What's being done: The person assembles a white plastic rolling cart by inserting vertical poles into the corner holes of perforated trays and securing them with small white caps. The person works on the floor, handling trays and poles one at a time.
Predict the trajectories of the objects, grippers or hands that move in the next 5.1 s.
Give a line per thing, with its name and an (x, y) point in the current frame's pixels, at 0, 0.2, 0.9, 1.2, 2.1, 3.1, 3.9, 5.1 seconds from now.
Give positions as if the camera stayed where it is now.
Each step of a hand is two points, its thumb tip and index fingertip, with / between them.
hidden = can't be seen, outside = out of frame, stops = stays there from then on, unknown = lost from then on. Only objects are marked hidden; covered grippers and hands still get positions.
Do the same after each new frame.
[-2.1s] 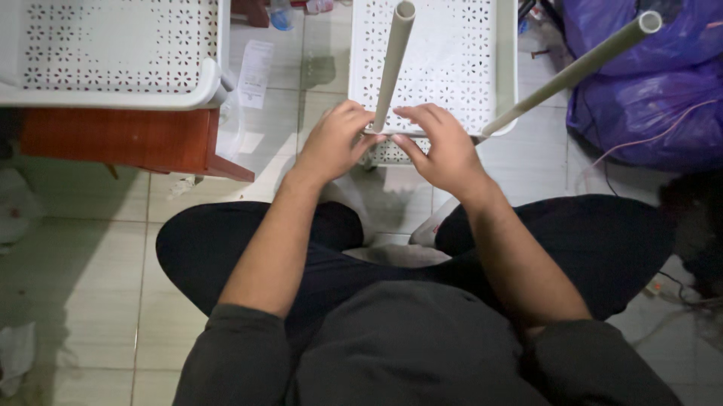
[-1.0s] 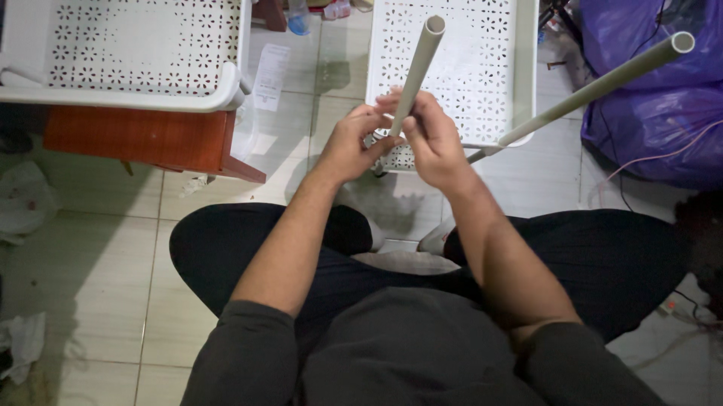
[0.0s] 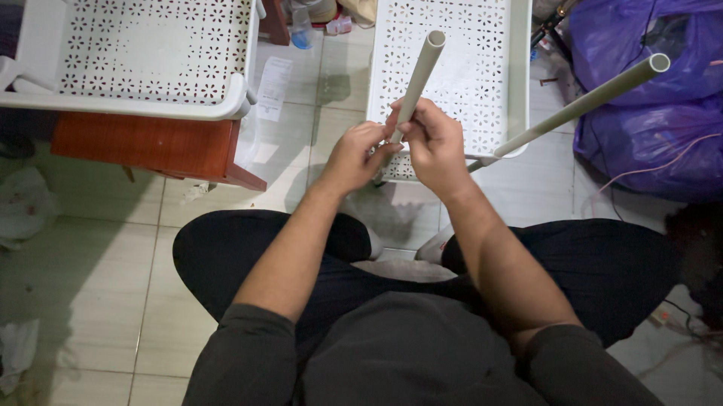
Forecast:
white plastic pole: (416, 88) (417, 86) (413, 84) (412, 84) (411, 89) (405, 34) (176, 40) (183, 49)
white plastic pole: (577, 108) (577, 108) (577, 108) (577, 108) (577, 108) (577, 108) (577, 108) (528, 107)
left hand: (398, 148)/(394, 134) (397, 147)/(395, 135) (399, 147)/(392, 130) (396, 144)/(392, 130) (397, 148)/(394, 131) (365, 107)/(361, 86) (132, 73)/(128, 65) (484, 161)/(484, 140)
right hand: (407, 125)/(395, 107) (409, 125)/(398, 105) (400, 126)/(392, 114) (398, 126)/(392, 113) (395, 128)/(394, 107) (388, 133)/(408, 82) (384, 174)/(381, 156) (533, 136)/(561, 97)

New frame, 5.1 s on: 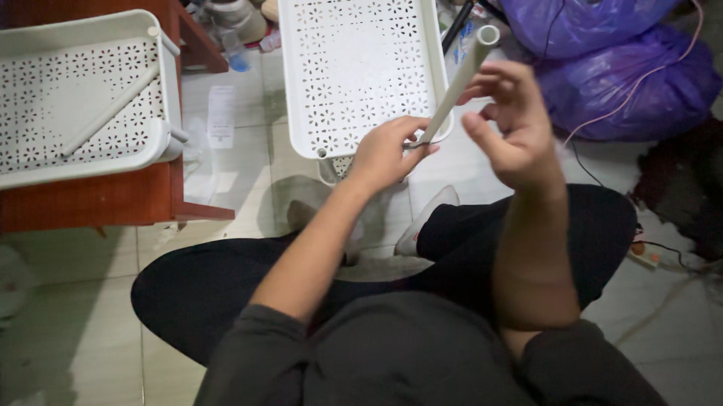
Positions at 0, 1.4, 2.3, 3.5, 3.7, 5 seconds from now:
white plastic rolling cart: (364, 68) (364, 68) (364, 68) (364, 68) (376, 56) (372, 59)
white plastic pole: (455, 90) (465, 83) (369, 32) (105, 78) (91, 88) (91, 88)
left hand: (438, 148)/(434, 126) (435, 145)/(432, 130) (359, 101)/(357, 81) (94, 110)/(79, 97) (256, 126)/(257, 111) (374, 171)/(382, 144)
right hand: (472, 117)/(487, 73) (441, 122)/(446, 89) (402, 125)/(407, 88) (418, 135)/(420, 119) (456, 108)/(457, 97) (462, 105)/(440, 72)

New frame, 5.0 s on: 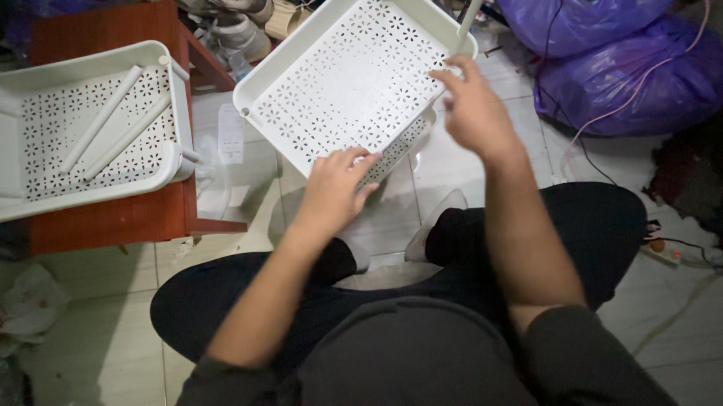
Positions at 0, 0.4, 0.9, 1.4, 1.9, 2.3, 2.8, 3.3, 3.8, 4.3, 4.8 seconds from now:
white plastic rolling cart: (356, 79) (352, 62) (343, 79) (340, 75) (372, 76) stops
white plastic pole: (469, 20) (469, 20) (469, 20) (469, 20) (469, 20) (324, 106) (343, 118) (337, 111) (341, 119) (347, 116) (340, 122)
left hand: (366, 184)/(372, 158) (306, 151)/(318, 145) (284, 115)/(268, 88) (360, 175)/(351, 159) (319, 165)/(312, 127) (340, 164)/(333, 148) (351, 164)/(342, 145) stops
right hand: (450, 116)/(427, 85) (430, 134)/(420, 104) (373, 215)/(360, 199) (411, 143)/(403, 125) (375, 167)/(366, 145) (324, 145)/(302, 100) (337, 144)/(315, 133) (329, 143)/(322, 125) (333, 148)/(312, 122) stops

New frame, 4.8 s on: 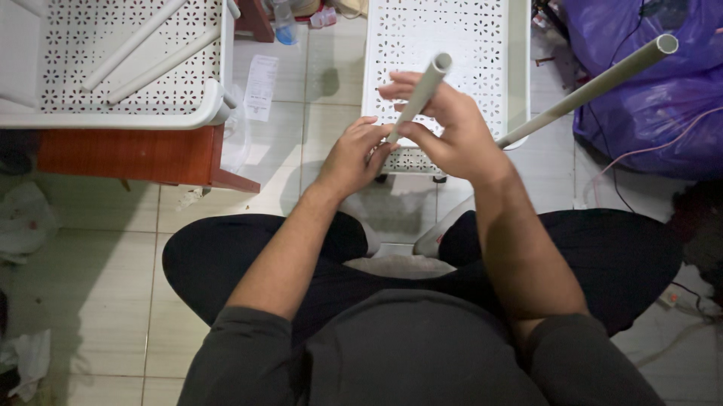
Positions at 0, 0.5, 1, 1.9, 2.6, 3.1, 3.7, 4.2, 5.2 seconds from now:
white plastic rolling cart: (446, 65) (446, 65) (446, 65) (446, 65) (446, 65) (446, 65) (407, 61) (406, 68) (409, 61)
white plastic pole: (417, 98) (419, 86) (450, 43) (157, 58) (165, 87) (146, 96) stops
white plastic pole: (583, 95) (583, 95) (583, 95) (583, 95) (583, 95) (583, 95) (474, 105) stops
left hand: (395, 147)/(396, 127) (396, 146)/(397, 128) (393, 126)/(392, 99) (109, 87)/(106, 67) (121, 105)/(114, 84) (358, 122)/(358, 104) (338, 140)/(344, 129) (444, 163)/(453, 136) (444, 155)/(440, 148)
right hand: (399, 126)/(392, 93) (404, 117)/(398, 90) (412, 83)/(432, 55) (364, 151)/(367, 139) (366, 155)/(368, 141) (539, 127)/(562, 123) (457, 141)/(455, 106) (462, 130)/(451, 96) (457, 132)/(452, 108)

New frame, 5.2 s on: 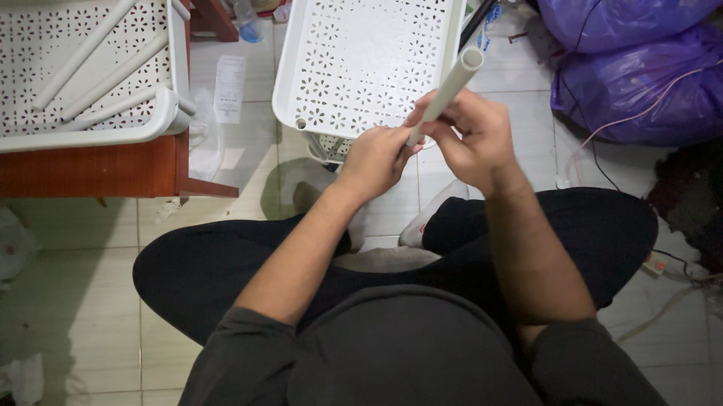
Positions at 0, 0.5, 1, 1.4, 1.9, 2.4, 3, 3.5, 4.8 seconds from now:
white plastic rolling cart: (368, 61) (368, 61) (368, 61) (368, 61) (368, 61) (368, 61) (368, 61) (368, 61) (381, 41)
white plastic pole: (441, 100) (436, 100) (448, 101) (456, 77) (466, 63) (449, 42) (389, 95) (329, 94) (86, 78)
left hand: (421, 147)/(417, 140) (420, 147)/(417, 139) (420, 148)/(417, 137) (421, 147)/(418, 135) (420, 146)/(421, 133) (402, 132)/(417, 114) (352, 145)/(365, 132) (268, 121)/(275, 100) (203, 46)/(190, 18)
right hand: (428, 124)/(418, 100) (415, 130)/(415, 102) (420, 135)/(413, 100) (423, 125)/(419, 91) (433, 106)/(441, 76) (438, 48)/(446, 23) (427, 48)/(431, 20) (373, 99)/(393, 47) (425, 82)/(433, 63)

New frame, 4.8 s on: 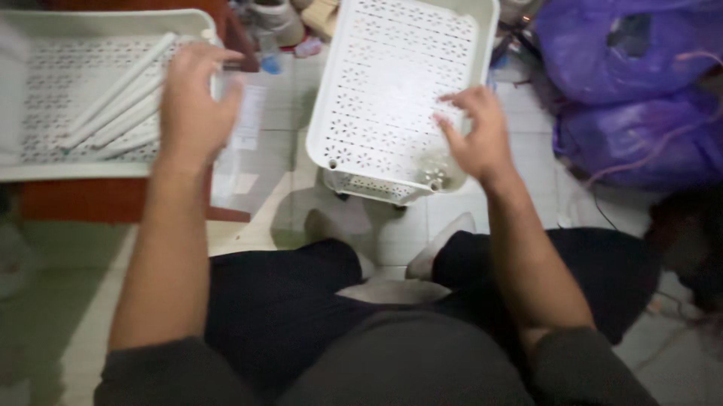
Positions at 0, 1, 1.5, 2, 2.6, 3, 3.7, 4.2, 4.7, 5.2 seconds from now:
white plastic rolling cart: (401, 90) (396, 88) (388, 72) (369, 84) (364, 91) (365, 97) (370, 106) (384, 95) (384, 96) (376, 103)
left hand: (239, 87)/(230, 63) (377, 167)/(368, 130) (330, 131)/(336, 123) (322, 118)/(314, 84) (381, 164)/(401, 139) (350, 178)/(367, 156) (365, 172)/(368, 156) (377, 134)/(374, 114) (368, 165)/(369, 145) (357, 177)/(362, 158)
right hand: (437, 125)/(445, 109) (441, 132)/(449, 120) (445, 146)/(445, 121) (404, 182)/(395, 173) (394, 168)/(394, 151) (367, 179)/(363, 169) (367, 176)/(364, 172) (377, 155)/(363, 156) (371, 175)/(361, 175) (391, 191)/(387, 178)

